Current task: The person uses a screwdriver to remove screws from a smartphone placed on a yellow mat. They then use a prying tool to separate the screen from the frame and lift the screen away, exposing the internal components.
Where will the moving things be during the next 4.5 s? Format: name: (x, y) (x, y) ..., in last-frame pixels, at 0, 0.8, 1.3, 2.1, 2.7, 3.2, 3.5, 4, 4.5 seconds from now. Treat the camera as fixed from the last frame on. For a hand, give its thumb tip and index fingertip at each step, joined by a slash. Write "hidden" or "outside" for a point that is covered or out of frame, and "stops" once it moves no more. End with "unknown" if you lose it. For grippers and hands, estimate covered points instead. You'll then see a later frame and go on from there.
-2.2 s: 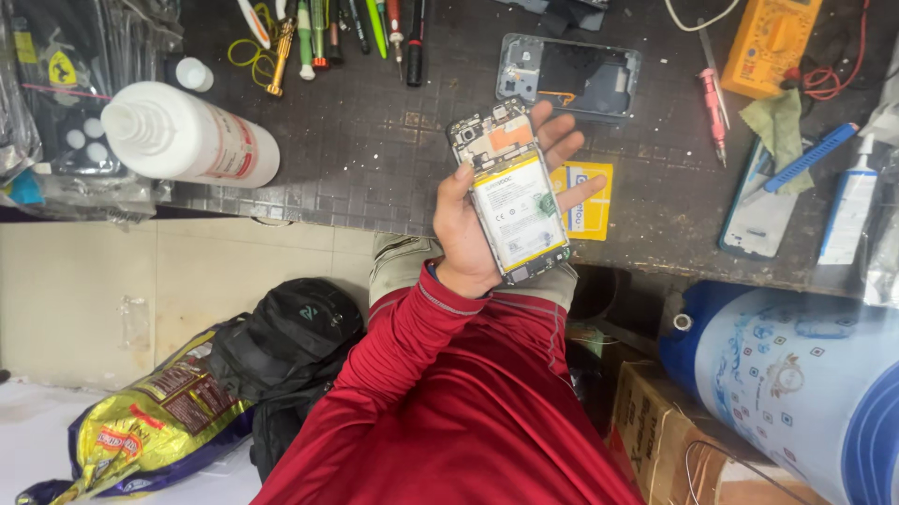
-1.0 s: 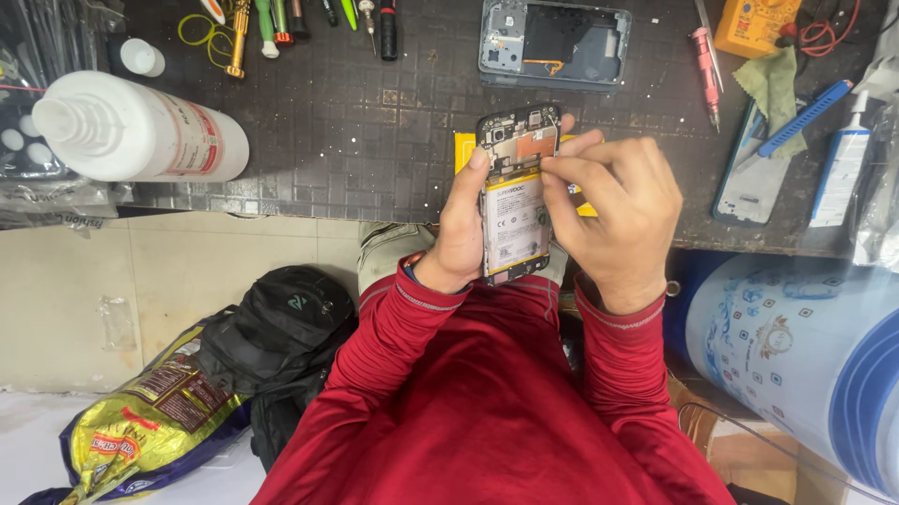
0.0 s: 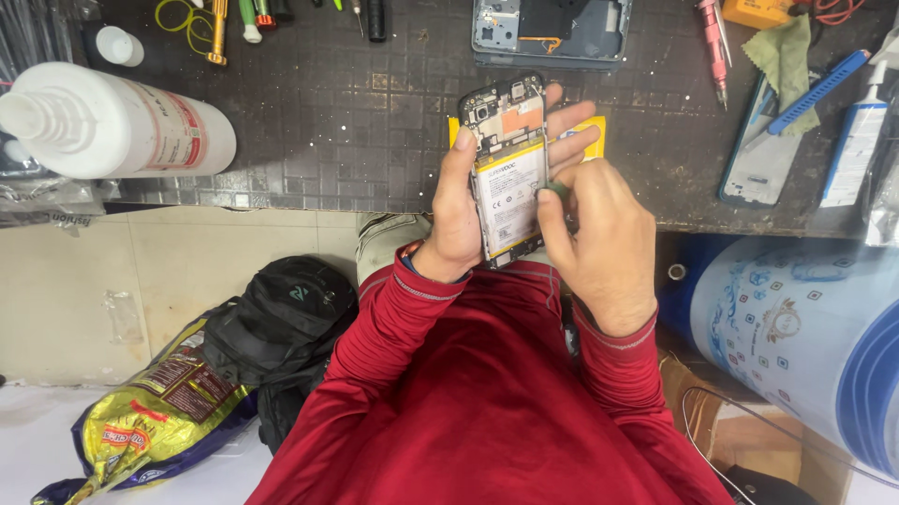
opened smartphone chassis: (508, 171) (517, 175) (490, 180) (495, 181) (495, 180) (521, 193) (527, 196) (547, 205) (538, 206)
white and yellow phone battery: (513, 199) (537, 229) (664, 218) (679, 57) (662, 40) stops
left hand: (459, 129)/(555, 90) (461, 135)/(550, 137) (421, 124)/(532, 122) (437, 131)/(541, 108) (437, 129)/(538, 112) (483, 145)/(540, 124) (493, 146)/(544, 131) (520, 158)/(525, 128) (512, 157)/(530, 140)
right hand: (540, 191)/(562, 191) (571, 234)/(579, 244) (715, 222)/(689, 247) (736, 16)/(728, 17) (678, 64)/(691, 52) (529, 174)/(539, 164) (531, 174)/(541, 166) (540, 170)/(547, 163) (535, 164)/(544, 158)

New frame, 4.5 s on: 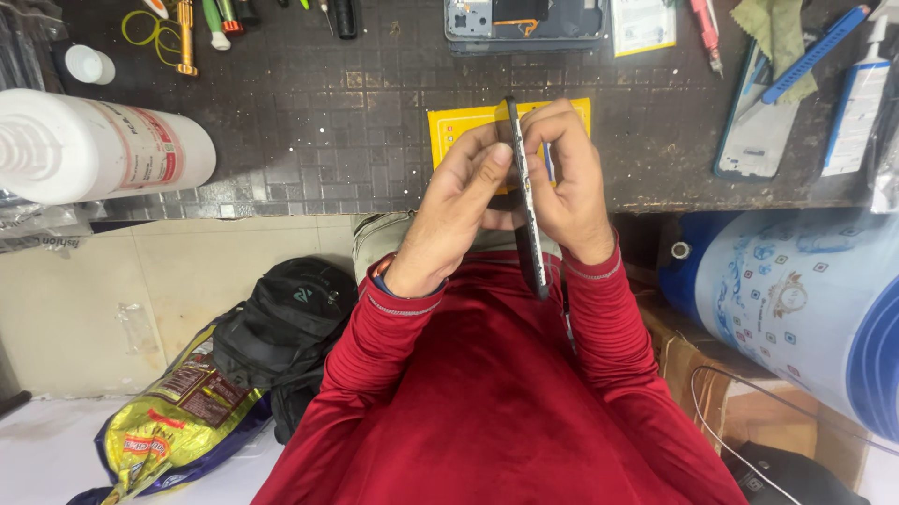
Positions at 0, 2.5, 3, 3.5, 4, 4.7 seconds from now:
opened smartphone chassis: (524, 196) (490, 121) stops
red padded sleeve with gold print: hidden outside (398, 151) (503, 195) (554, 208) (721, 175)
left hand: (497, 147)/(517, 127) outside (397, 182)/(379, 126) (408, 164)/(438, 134) (435, 166)/(463, 147) (427, 185)/(446, 146)
right hand: (522, 152)/(531, 146) (528, 160)/(549, 114) (512, 153)/(528, 114) (503, 291)/(539, 119) (552, 306)/(600, 116) (759, 246)/(834, 84)

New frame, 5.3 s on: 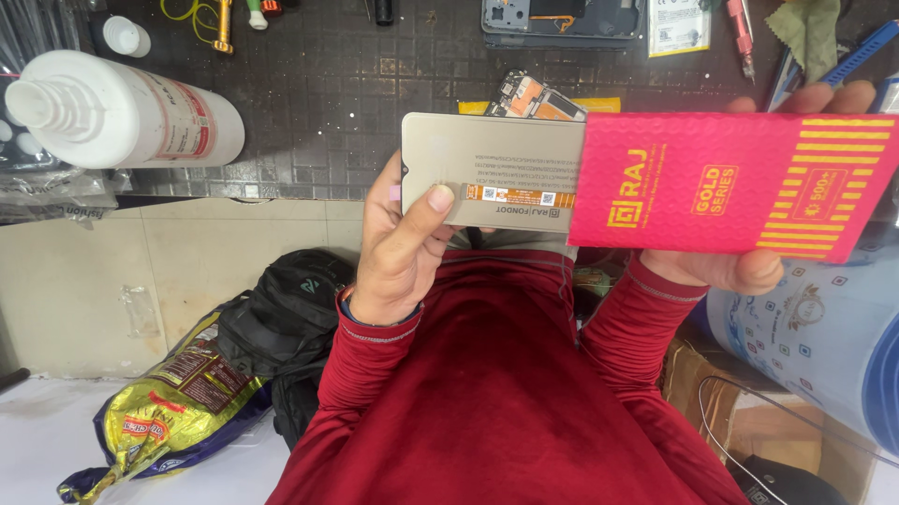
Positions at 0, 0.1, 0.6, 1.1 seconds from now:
right hand: (760, 236)/(870, 114) (763, 242)/(865, 109) (777, 254)/(863, 123) (744, 245)/(858, 119)

